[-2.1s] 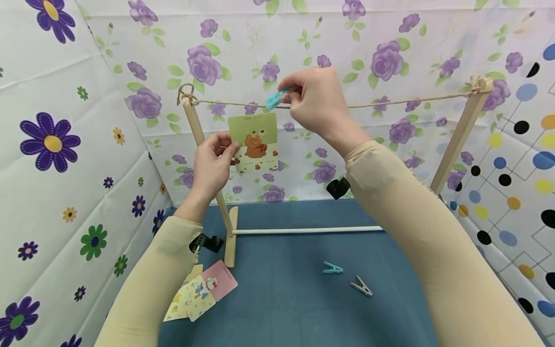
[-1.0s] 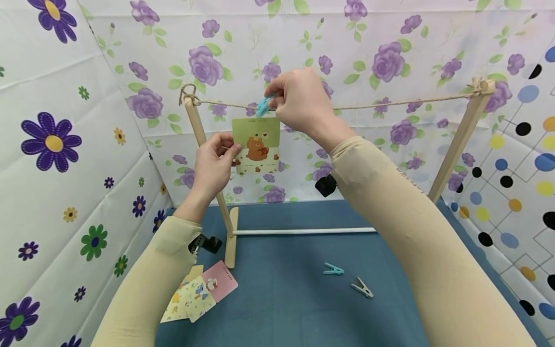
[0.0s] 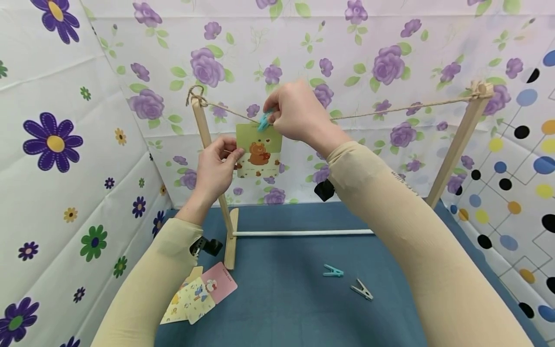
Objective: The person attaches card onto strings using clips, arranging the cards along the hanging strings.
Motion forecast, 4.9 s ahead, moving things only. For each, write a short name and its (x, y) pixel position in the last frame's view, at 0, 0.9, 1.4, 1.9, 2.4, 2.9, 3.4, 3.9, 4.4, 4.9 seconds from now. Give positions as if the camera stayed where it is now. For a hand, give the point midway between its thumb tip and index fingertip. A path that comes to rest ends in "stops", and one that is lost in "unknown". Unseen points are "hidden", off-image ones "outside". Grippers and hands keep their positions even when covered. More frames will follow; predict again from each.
left hand: (241, 149) (240, 147) (233, 157) (235, 167) (233, 178) (234, 186) (234, 198) (246, 209) (256, 219) (262, 233)
right hand: (267, 117) (259, 111) (294, 132) (293, 146) (296, 157) (296, 168) (303, 178) (306, 193) (310, 209) (311, 226)

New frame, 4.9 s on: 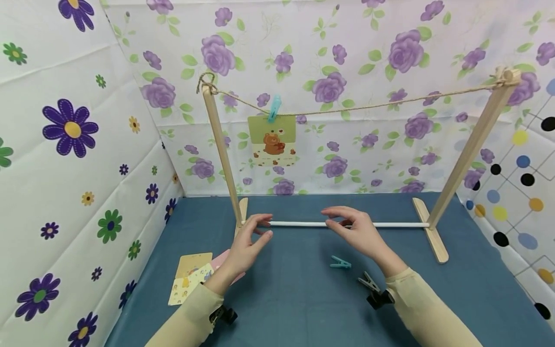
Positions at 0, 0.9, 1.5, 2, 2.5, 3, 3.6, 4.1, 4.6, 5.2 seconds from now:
left hand: (270, 222) (258, 240) (242, 250) (225, 255) (221, 264) stops
right hand: (319, 217) (329, 248) (345, 261) (355, 270) (360, 275) (360, 278) stops

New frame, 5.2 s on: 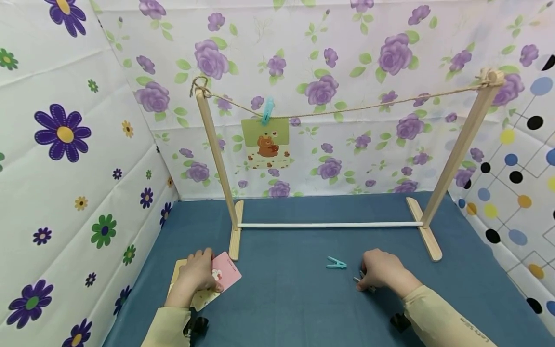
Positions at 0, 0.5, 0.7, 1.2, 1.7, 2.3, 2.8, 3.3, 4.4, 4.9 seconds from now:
pink Hello Kitty card: (217, 278) (216, 277) (217, 276) (214, 275) (216, 274) (218, 271) (223, 269) (230, 267) (244, 250) (251, 244)
gray clothespin: (361, 280) (360, 278) (360, 278) (360, 276) (360, 274) (360, 269) (360, 263) (360, 258) (366, 247) (363, 243)
left hand: (216, 271) (216, 271) (217, 271) (214, 268) (207, 261) (208, 257) (211, 257) (217, 257) (230, 246) (238, 241)
right hand: (356, 280) (357, 281) (357, 280) (357, 279) (357, 277) (354, 269) (353, 263) (352, 258) (358, 250) (354, 244)

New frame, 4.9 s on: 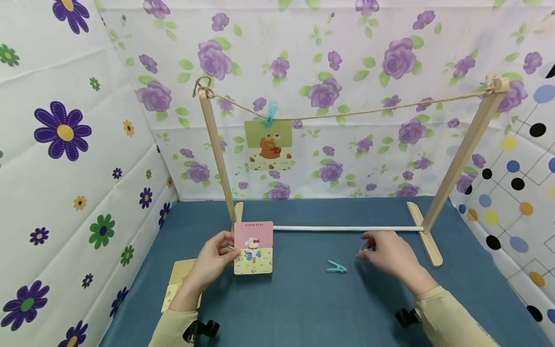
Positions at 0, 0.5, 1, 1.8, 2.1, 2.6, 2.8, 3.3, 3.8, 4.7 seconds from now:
pink Hello Kitty card: (253, 248) (254, 244) (256, 242) (262, 239) (264, 237) (268, 236) (271, 235) (278, 232) (286, 229) (292, 224)
gray clothespin: (364, 248) (363, 240) (356, 235) (355, 232) (357, 231) (358, 229) (358, 228) (360, 224) (361, 222) (364, 214)
left hand: (238, 243) (239, 241) (241, 239) (246, 237) (249, 236) (252, 234) (254, 233) (262, 231) (270, 228) (274, 223)
right hand: (354, 248) (355, 238) (350, 236) (353, 232) (354, 230) (356, 227) (357, 225) (360, 220) (361, 218) (364, 210)

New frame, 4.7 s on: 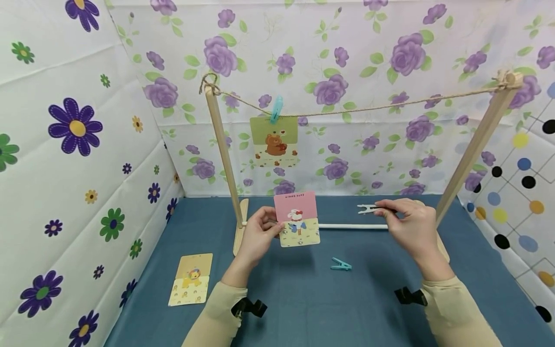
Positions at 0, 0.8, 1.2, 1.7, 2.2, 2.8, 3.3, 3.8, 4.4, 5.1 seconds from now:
pink Hello Kitty card: (297, 219) (305, 213) (308, 207) (313, 197) (318, 187) (321, 175) (323, 167) (328, 159) (334, 153) (332, 148)
gray clothespin: (369, 209) (372, 198) (373, 191) (374, 181) (378, 168) (380, 154) (378, 146) (379, 130) (368, 112) (363, 107)
left hand: (280, 218) (289, 211) (291, 205) (295, 196) (299, 187) (302, 175) (304, 167) (308, 159) (313, 153) (314, 149)
right hand: (370, 205) (375, 194) (377, 188) (379, 178) (380, 165) (384, 150) (382, 143) (380, 126) (368, 107) (363, 101)

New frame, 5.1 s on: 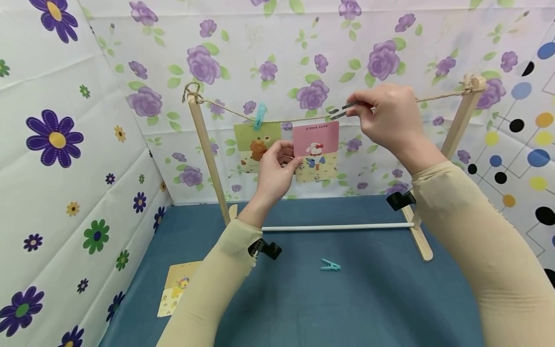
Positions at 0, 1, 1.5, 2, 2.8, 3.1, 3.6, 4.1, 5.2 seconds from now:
gray clothespin: (342, 112) (334, 111) (332, 114) (331, 116) (329, 123) (329, 125) (329, 126) (328, 127) (328, 133)
right hand: (342, 106) (336, 105) (333, 107) (331, 110) (328, 117) (328, 118) (329, 120) (329, 122) (327, 129)

